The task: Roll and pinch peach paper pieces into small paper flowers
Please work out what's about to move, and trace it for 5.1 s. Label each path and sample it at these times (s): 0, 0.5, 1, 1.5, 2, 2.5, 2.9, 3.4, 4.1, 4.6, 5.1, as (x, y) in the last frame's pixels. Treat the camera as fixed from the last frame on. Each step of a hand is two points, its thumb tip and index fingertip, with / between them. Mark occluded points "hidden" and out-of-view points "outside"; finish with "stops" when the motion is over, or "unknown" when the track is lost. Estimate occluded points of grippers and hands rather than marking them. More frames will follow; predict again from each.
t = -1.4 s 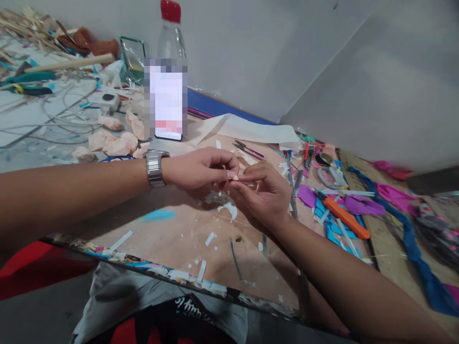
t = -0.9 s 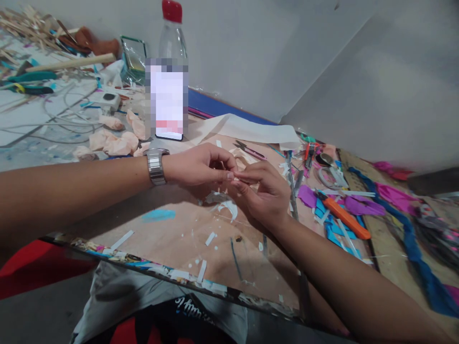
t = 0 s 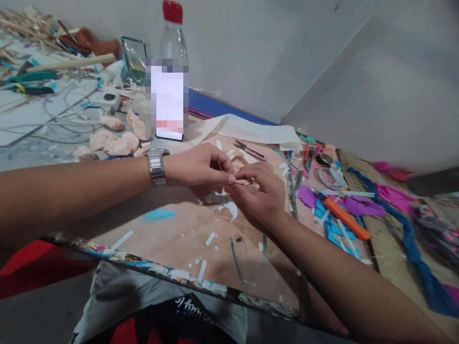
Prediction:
peach crepe paper strip: (240, 181) (241, 177) (232, 161) (239, 166) (243, 174) (247, 177) (235, 181) (238, 177) (238, 183) (236, 193) (240, 190)
left hand: (237, 181)/(231, 182) (232, 175)/(228, 179) (230, 141)/(229, 148) (231, 150)/(227, 156) (237, 164)/(229, 172) (239, 170)/(231, 178) (239, 181)/(227, 186) (240, 179)/(225, 186) (245, 184)/(226, 188) (243, 197)/(225, 198) (245, 192)/(225, 195)
right hand: (228, 181)/(233, 178) (230, 181)/(232, 173) (233, 176)/(231, 168) (233, 177)/(235, 158) (233, 174)/(235, 169) (233, 178)/(237, 176) (231, 184)/(230, 177) (235, 176)/(233, 177) (234, 182)/(232, 178) (227, 197)/(231, 192) (229, 196)/(233, 190)

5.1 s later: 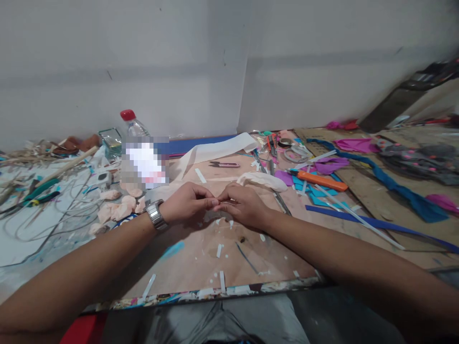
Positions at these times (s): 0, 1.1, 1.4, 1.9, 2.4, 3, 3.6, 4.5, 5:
right hand: (213, 210)/(217, 204) (214, 204)/(216, 201) (214, 205)/(217, 199) (216, 203)/(215, 199) (216, 206)/(214, 201) (214, 208)/(218, 202) (215, 205)/(211, 198) (215, 203)/(214, 199) (216, 207)/(207, 196)

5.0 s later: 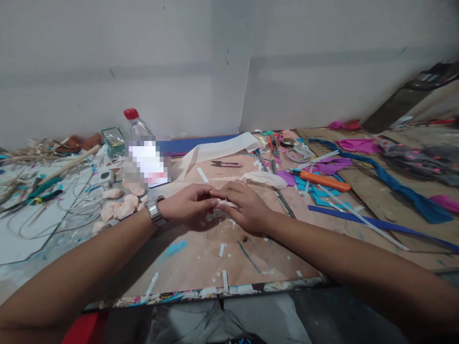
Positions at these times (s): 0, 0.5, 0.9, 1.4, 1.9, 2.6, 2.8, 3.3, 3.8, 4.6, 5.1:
peach crepe paper strip: (225, 203) (226, 202) (225, 203) (227, 205) (223, 200) (225, 202) (223, 200) (222, 199) (222, 198) (220, 198) (217, 209)
left hand: (222, 202)/(218, 207) (224, 204)/(220, 206) (222, 203)/(215, 207) (226, 206)/(216, 208) (224, 201)/(216, 205) (225, 203)/(219, 209) (223, 200)/(215, 206) (222, 200)/(213, 206) (223, 199)/(214, 204) (219, 198)/(213, 204) (223, 212)/(213, 216)
right hand: (218, 206)/(210, 195) (218, 205)/(218, 200) (216, 208)/(214, 201) (218, 207)/(217, 204) (219, 205)/(215, 198) (216, 206)/(220, 203) (215, 206)/(212, 198) (216, 205)/(210, 197) (217, 203)/(213, 196) (217, 202)/(216, 200) (216, 212)/(207, 210)

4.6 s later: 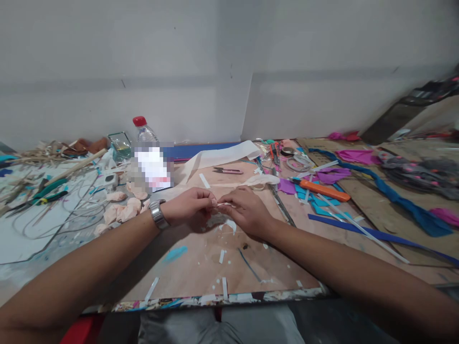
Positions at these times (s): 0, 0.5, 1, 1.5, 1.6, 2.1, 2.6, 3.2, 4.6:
peach crepe paper strip: (222, 204) (218, 214) (224, 205) stops
left hand: (220, 204)/(214, 210) (224, 218)/(214, 222) (226, 205)/(218, 212) (226, 208)/(218, 212) (226, 206)/(218, 211) (225, 206)/(217, 212) (223, 201)/(215, 212) (226, 207)/(219, 212) (224, 207)/(214, 214)
right hand: (219, 208)/(217, 206) (217, 218)/(208, 216) (220, 208)/(219, 203) (218, 210)/(216, 205) (217, 211)/(217, 205) (220, 210)/(221, 208) (220, 208)/(222, 207) (219, 210)/(216, 205) (219, 213)/(219, 206)

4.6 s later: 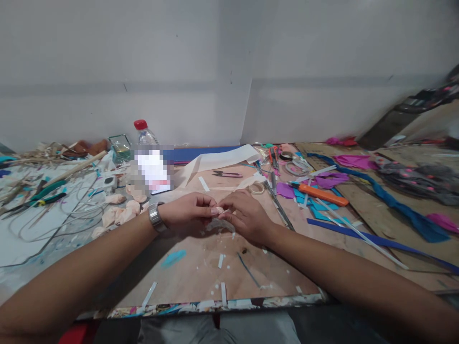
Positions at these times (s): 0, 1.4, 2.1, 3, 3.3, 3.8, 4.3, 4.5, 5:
left hand: (224, 211)/(214, 218) (222, 209)/(212, 219) (223, 218)/(211, 218) (224, 212)/(213, 222) (223, 212)/(213, 222) (220, 200)/(209, 211) (221, 199)/(211, 208) stops
right hand: (218, 216)/(219, 209) (215, 218)/(215, 208) (219, 217)/(214, 213) (215, 221)/(219, 212) (213, 225)/(216, 211) (218, 213)/(219, 203) (225, 208)/(218, 203) (228, 203)/(217, 199) (220, 207)/(215, 201)

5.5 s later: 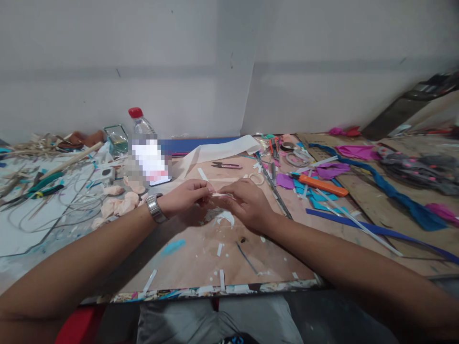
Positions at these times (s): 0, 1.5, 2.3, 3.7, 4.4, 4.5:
left hand: (216, 191)/(211, 199) (220, 195)/(212, 205) (222, 203)/(215, 212) (222, 197)/(218, 200) (217, 196)/(214, 198) (215, 196)/(212, 198)
right hand: (220, 199)/(217, 195) (217, 203)/(216, 198) (216, 208)/(213, 202) (217, 204)/(218, 196) stops

